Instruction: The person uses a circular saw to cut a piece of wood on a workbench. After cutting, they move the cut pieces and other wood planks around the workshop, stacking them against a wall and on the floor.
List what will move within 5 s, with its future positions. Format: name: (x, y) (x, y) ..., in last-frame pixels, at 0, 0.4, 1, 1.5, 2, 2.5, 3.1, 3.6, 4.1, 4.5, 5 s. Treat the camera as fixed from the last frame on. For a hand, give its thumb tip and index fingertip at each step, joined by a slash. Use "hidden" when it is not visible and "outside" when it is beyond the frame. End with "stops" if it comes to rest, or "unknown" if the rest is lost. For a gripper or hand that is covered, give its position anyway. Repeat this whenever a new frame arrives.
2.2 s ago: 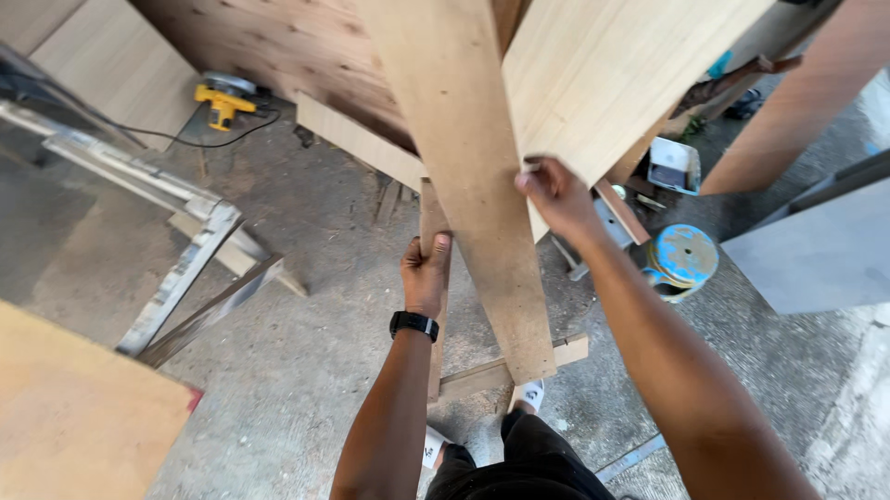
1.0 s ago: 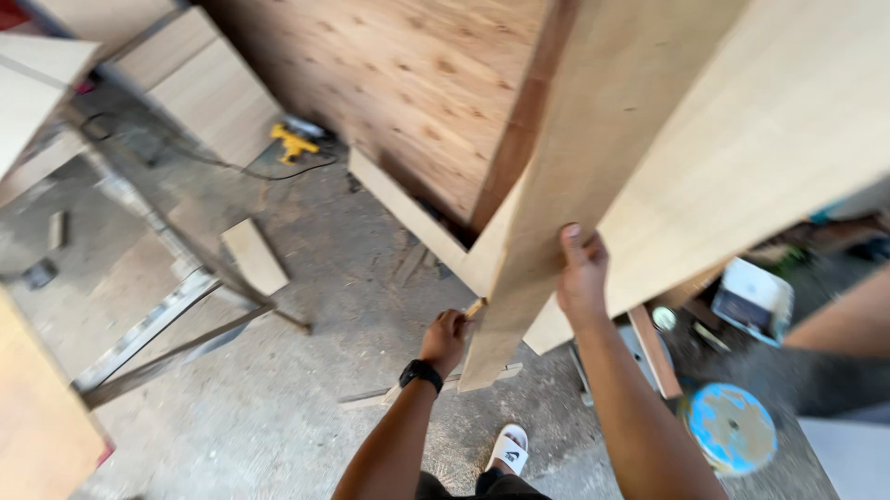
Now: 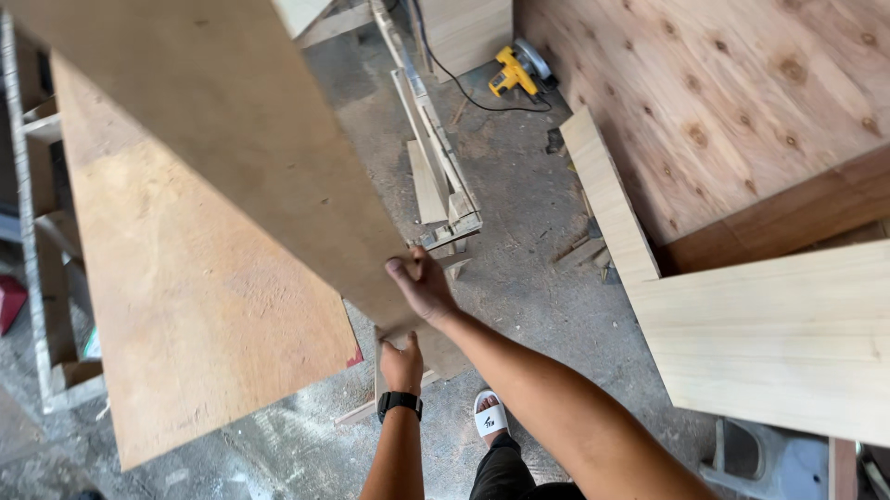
tall wooden plank stand with cross base: (278, 187) (307, 180) hidden hidden hidden hidden hidden hidden hidden hidden hidden
large L-shaped pale wood panel: (772, 340) (772, 340) (772, 340) (772, 340) (772, 340) (772, 340) outside outside outside outside (832, 239)
left hand: (415, 334)/(392, 343) (442, 324)/(445, 325) (666, 376)/(659, 366) outside/(886, 347) outside outside outside outside/(871, 281) outside outside outside/(861, 222)
right hand: (377, 266)/(391, 261) (412, 290)/(415, 267) (735, 416)/(729, 415) outside outside outside outside outside outside outside (889, 325)/outside

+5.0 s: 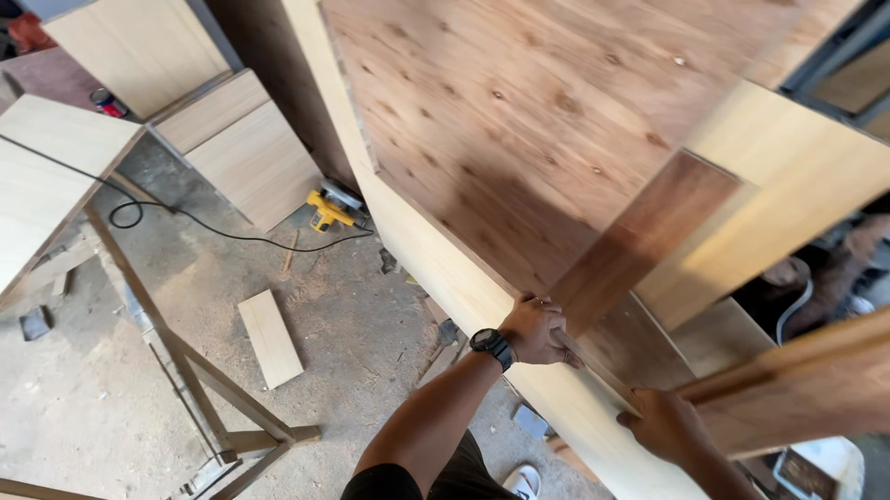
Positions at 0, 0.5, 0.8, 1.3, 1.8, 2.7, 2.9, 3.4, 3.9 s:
large L-shaped pale wood panel: (535, 375) (464, 296) (424, 228) (362, 157) (312, 111) (320, 117) (306, 112) (310, 115) (338, 129)
left hand: (583, 379)/(560, 345) (501, 284)/(498, 259) (466, 237)/(460, 218) (412, 172)/(405, 157) (351, 116)/(348, 104) (304, 85)/(302, 79) (297, 80)/(297, 73) (350, 128)/(345, 136) (320, 165)/(329, 173)
right hand: (623, 427)/(635, 422) (541, 329)/(559, 328) (499, 280)/(512, 282) (446, 215)/(457, 215) (385, 154)/(396, 155) (331, 115)/(339, 123) (315, 104)/(322, 109) (320, 105)/(327, 107) (355, 162)/(354, 171)

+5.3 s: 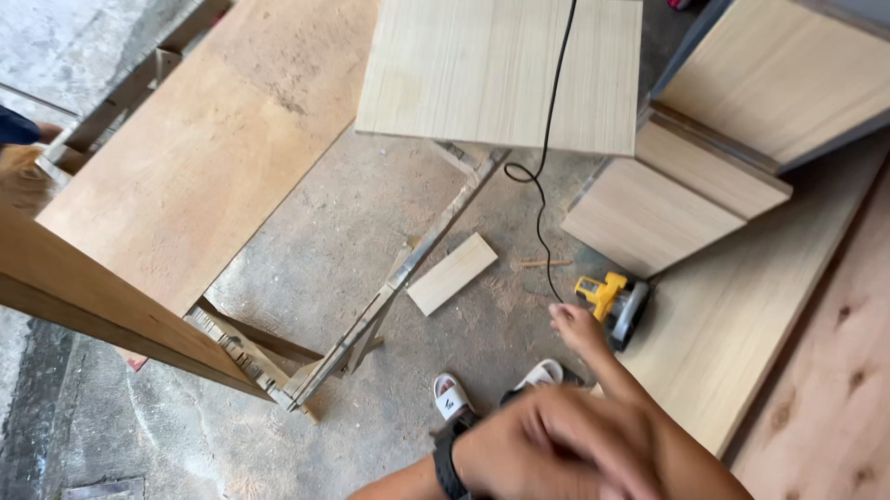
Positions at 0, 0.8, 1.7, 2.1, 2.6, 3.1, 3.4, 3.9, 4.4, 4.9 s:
rectangular pale wood panel: (501, 69) (501, 69) (478, 97) (477, 117) (625, 89) (816, 325) (685, 468) outside outside outside
black power cord: (535, 174) (535, 174) (535, 174) (526, 159) (444, 168) (572, 171) stops
left hand: (621, 468)/(640, 458) outside (540, 251)/(532, 263) (550, 177)/(543, 153) (463, 178)/(456, 171) (503, 290)/(500, 271) (479, 437)/(476, 422) outside/(433, 493) outside outside
right hand: (550, 314)/(549, 316) (524, 325)/(522, 324) (625, 120)/(645, 119) (597, 110)/(606, 127) (740, 154)/(756, 149) outside outside outside outside outside

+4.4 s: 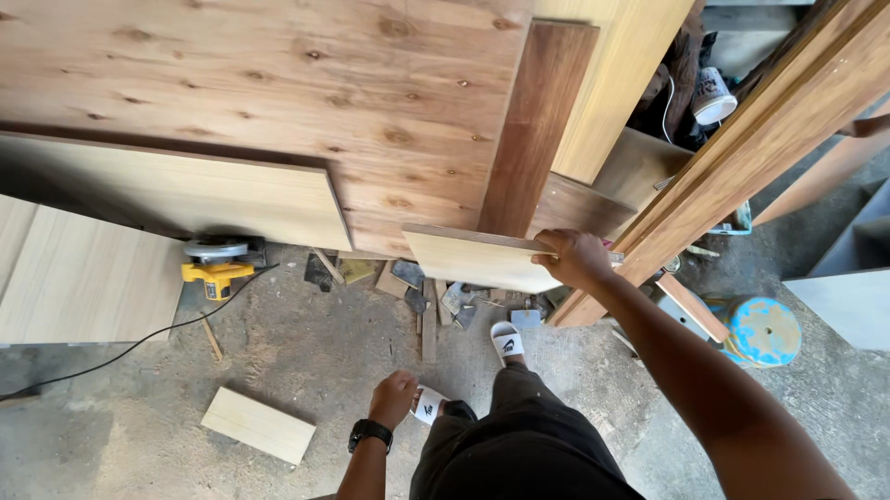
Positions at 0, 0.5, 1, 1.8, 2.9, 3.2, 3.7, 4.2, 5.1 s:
rectangular pale wood panel: (494, 260) (554, 228) (571, 224) (534, 248) hidden hidden hidden hidden hidden
small pale wood offcut: (259, 425) (259, 425) (259, 425) (259, 425) (259, 425) (259, 425) (250, 428) (222, 441) (244, 399)
left hand: (420, 383)/(419, 385) (494, 369)/(487, 370) (503, 348)/(494, 351) (468, 360)/(458, 360) (222, 466)/(216, 465) (250, 429)/(251, 430) (291, 422)/(291, 426) (294, 392)/(302, 396) (294, 395)/(300, 399)
right hand: (534, 265)/(538, 248) (571, 251)/(571, 242) (589, 226)/(583, 220) (467, 350)/(460, 344) (274, 411)/(270, 400) (246, 395)/(248, 390) (237, 412)/(224, 394) (235, 402)/(235, 401) (236, 381)/(220, 358)

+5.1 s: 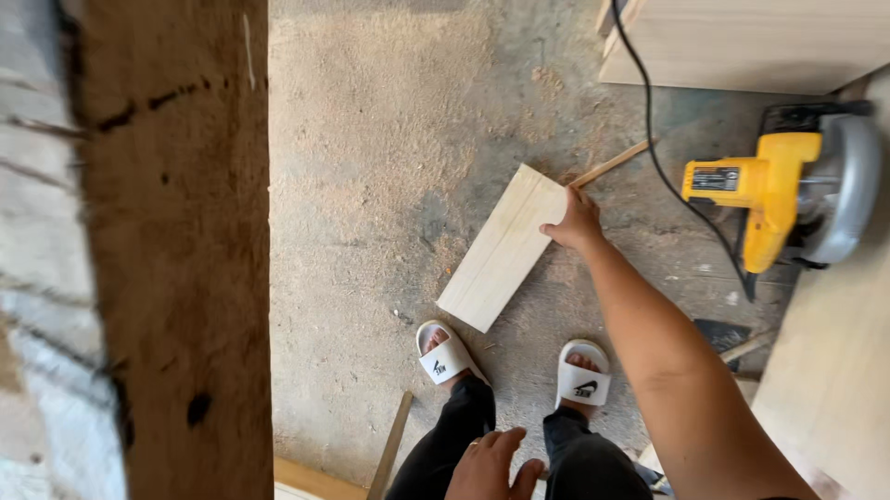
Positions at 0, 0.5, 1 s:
small pale wood offcut: (503, 247) (505, 314) (530, 492)
left hand: (540, 464)/(525, 436) outside/(555, 495) outside
right hand: (534, 234)/(569, 188) (530, 333)/(552, 326) outside

